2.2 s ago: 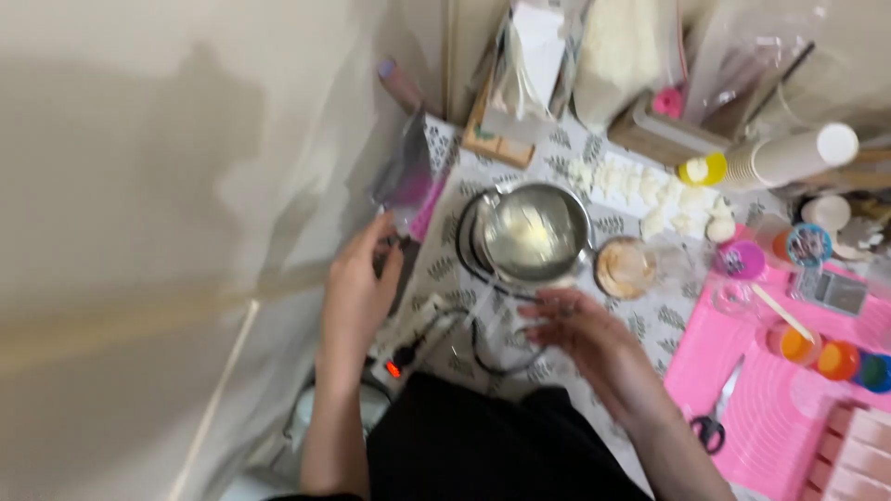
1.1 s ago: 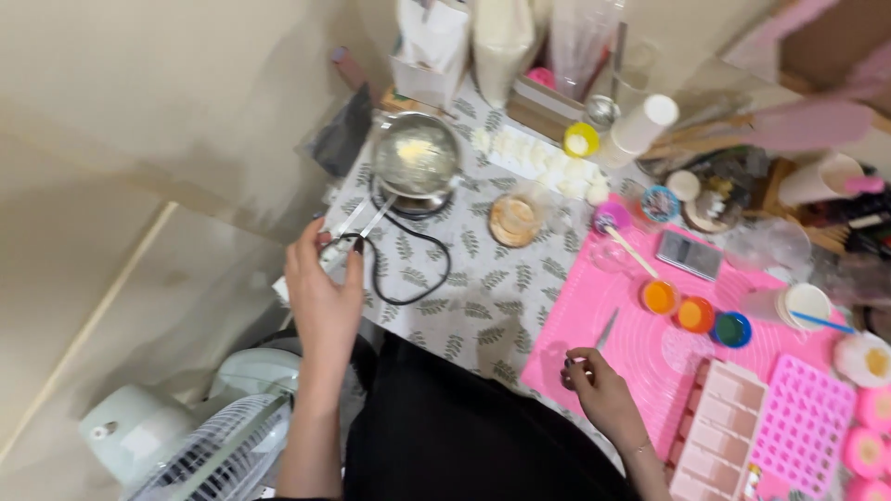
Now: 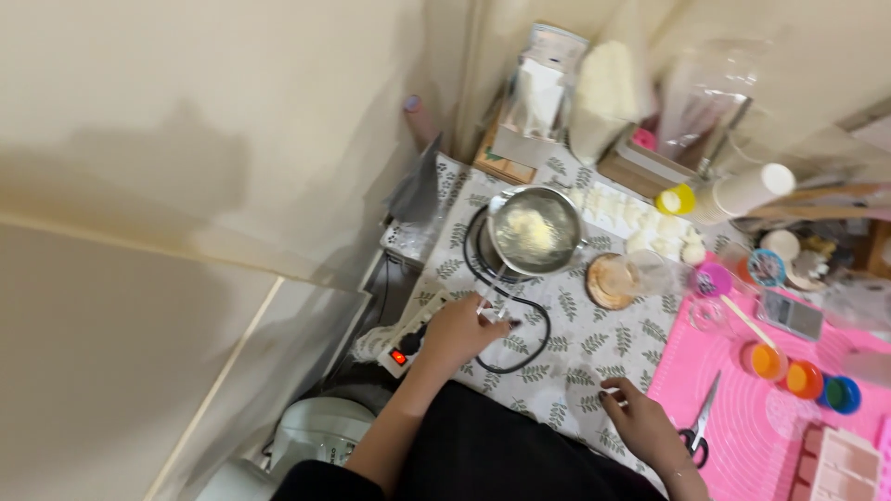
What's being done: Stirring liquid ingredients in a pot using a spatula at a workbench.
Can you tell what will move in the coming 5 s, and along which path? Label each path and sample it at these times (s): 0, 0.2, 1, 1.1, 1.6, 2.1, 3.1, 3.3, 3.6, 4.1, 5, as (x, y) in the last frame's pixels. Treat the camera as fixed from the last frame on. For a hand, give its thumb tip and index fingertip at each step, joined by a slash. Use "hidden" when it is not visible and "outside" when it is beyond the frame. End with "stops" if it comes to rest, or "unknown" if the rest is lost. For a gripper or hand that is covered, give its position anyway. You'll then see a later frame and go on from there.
small steel pot with wire handle: (536, 231) (540, 229) (546, 238) (547, 237) (550, 238) (569, 247) stops
left hand: (506, 321)/(485, 312) (478, 336)/(458, 312) (534, 325)/(518, 313) (532, 318)/(524, 321) (530, 314)/(518, 324) (527, 318)/(494, 277) (723, 430)/(733, 395) (691, 405)/(694, 371) (633, 342)/(627, 335) (615, 330)/(606, 320) (689, 410)/(660, 387)
right hand: (604, 398)/(604, 385) (607, 392)/(607, 378) (587, 392)/(587, 381) (586, 392)/(586, 381) (587, 393)/(585, 386) (641, 418)/(639, 415) (762, 428)/(779, 421) (732, 459)/(751, 456) (717, 466)/(738, 466) outside outside

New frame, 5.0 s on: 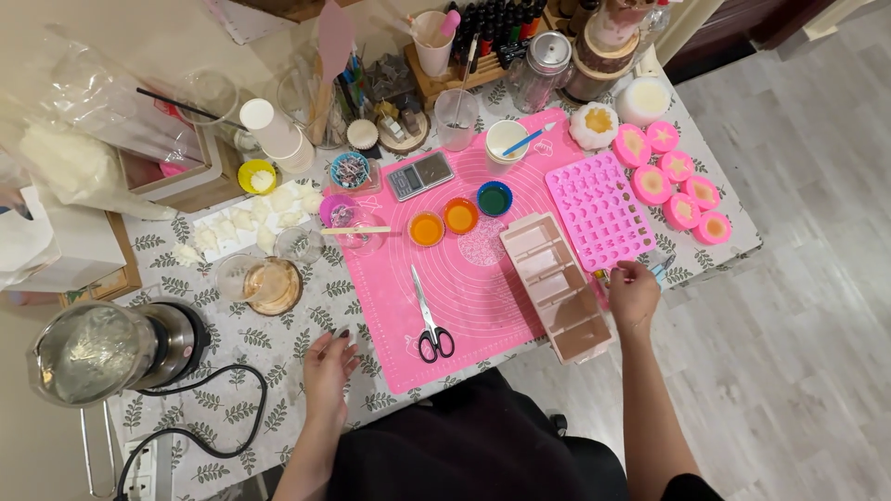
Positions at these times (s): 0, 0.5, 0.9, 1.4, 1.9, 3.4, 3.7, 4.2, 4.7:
pink spatula with wooden handle: (329, 84) (329, 84) (329, 84) (329, 84) (329, 84) (235, 330) (188, 331) (210, 325) (305, 256)
white paper cup with blue stick: (507, 142) (507, 142) (522, 120) (515, 98) (501, 92) stops
left hand: (342, 340)/(331, 335) (321, 325)/(317, 321) (309, 324)/(307, 324) (302, 314)/(300, 311) (296, 305)/(301, 296) (135, 415)/(176, 432) (88, 418)/(84, 478) (81, 421)/(67, 484) (93, 433)/(83, 425)
right hand: (618, 269)/(620, 263) (530, 163)/(558, 144) (535, 119)/(537, 122) (524, 104)/(524, 114) (388, 32)/(397, 23) (136, 296)/(128, 299) (165, 339)/(165, 327) (96, 393)/(22, 382) (94, 326)/(92, 309)

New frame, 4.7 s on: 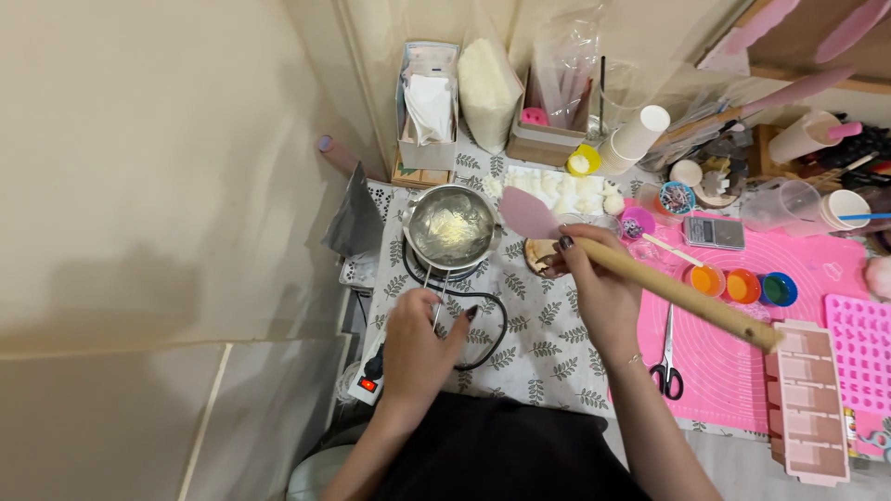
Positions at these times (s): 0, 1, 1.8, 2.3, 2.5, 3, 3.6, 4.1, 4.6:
pink spatula with wooden handle: (613, 260) (512, 208) (496, 223) (546, 216) (555, 196) (558, 187) (525, 200) (555, 180) (442, 296)
left hand: (470, 321)/(442, 307) (450, 308)/(445, 309) (450, 305)/(439, 314) (447, 305)/(439, 315) (450, 305)/(441, 317) (451, 302)/(440, 313) (447, 298)/(437, 309) (438, 308)/(425, 309) (501, 379)/(509, 404)
right hand: (567, 246)/(568, 231) (467, 216)/(468, 215) (457, 230)/(459, 236) (497, 224)/(489, 234) (502, 200)/(493, 206) (505, 187)/(508, 193) (485, 206)/(484, 213) (511, 192)/(507, 202) (427, 307)/(424, 288)

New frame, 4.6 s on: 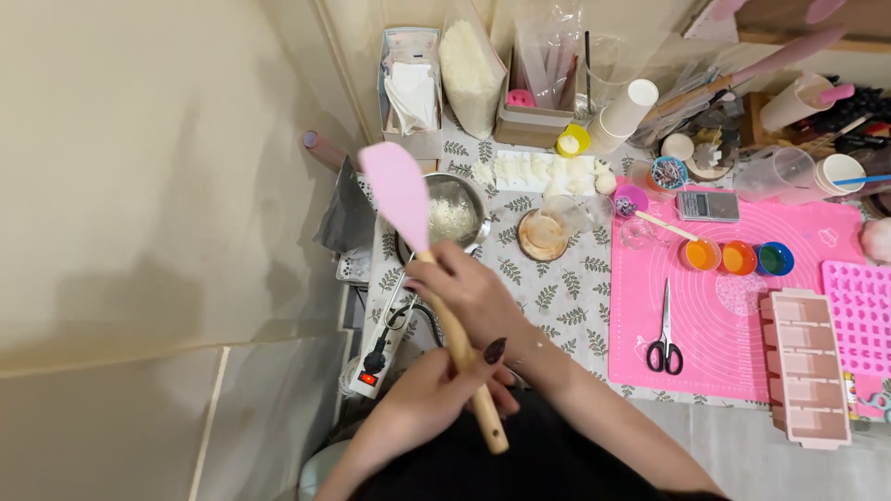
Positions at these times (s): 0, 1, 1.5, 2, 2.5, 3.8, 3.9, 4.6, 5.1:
pink spatula with wooden handle: (434, 285) (335, 241) (334, 235) (371, 233) (531, 245) (582, 219) (575, 217) (552, 215) (531, 207)
left hand: (491, 360)/(501, 385) (389, 292)/(379, 286) (388, 293)/(379, 284) (380, 294)/(401, 316) (413, 266)/(410, 269) (434, 278)/(420, 272) stops
right hand: (413, 292)/(409, 273) (469, 274)/(459, 270) (475, 272)/(463, 266) (482, 283)/(491, 259) (514, 244)/(512, 225) (550, 193)/(540, 198) (541, 194)/(529, 195) (518, 199)/(513, 201) (497, 194)/(496, 204)

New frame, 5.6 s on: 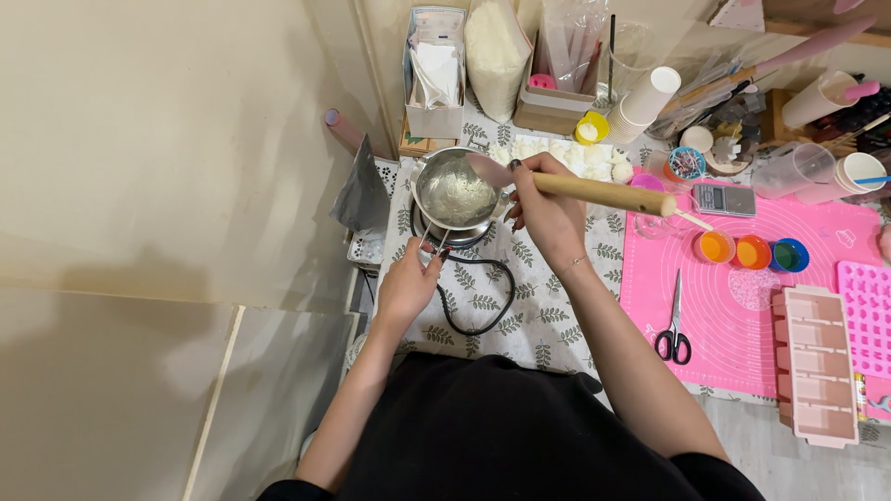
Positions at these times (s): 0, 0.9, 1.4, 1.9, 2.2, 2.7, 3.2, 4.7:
pink spatula with wooden handle: (554, 184) (541, 187) (539, 183) (535, 181) (527, 184) stops
right hand: (516, 168)/(515, 178) (507, 172)/(506, 183) (509, 167)/(508, 180) (500, 169)/(501, 181) (495, 173)/(497, 185) stops

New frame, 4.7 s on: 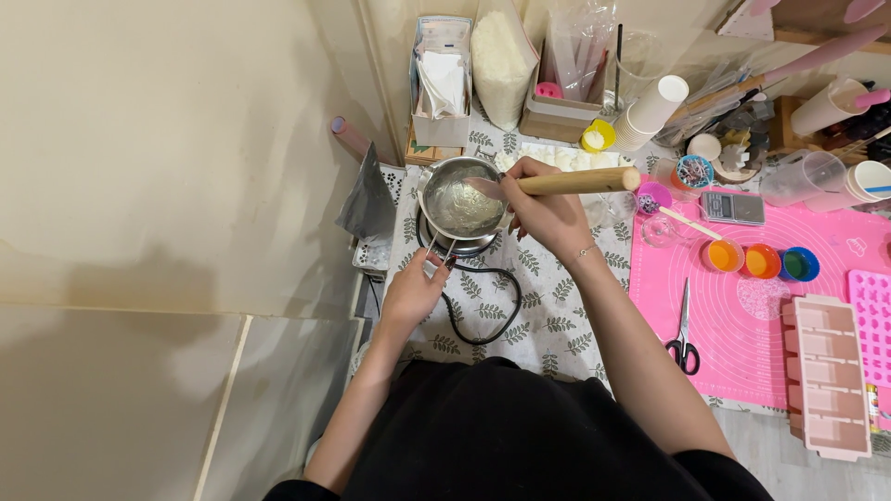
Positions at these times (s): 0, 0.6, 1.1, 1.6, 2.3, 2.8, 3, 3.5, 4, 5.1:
pink spatula with wooden handle: (536, 185) (601, 168) (559, 189) (569, 163) (528, 126) (516, 126) (516, 134) (498, 159) (554, 129) (497, 143)
right hand: (502, 180)/(507, 194) (557, 159)/(552, 170) (522, 177)/(521, 187) (525, 164)/(525, 175) (501, 109)/(504, 123) (508, 74)/(505, 125) (517, 86)/(508, 136) (491, 115)/(485, 160) (564, 70)/(565, 120) (492, 91)/(493, 135)

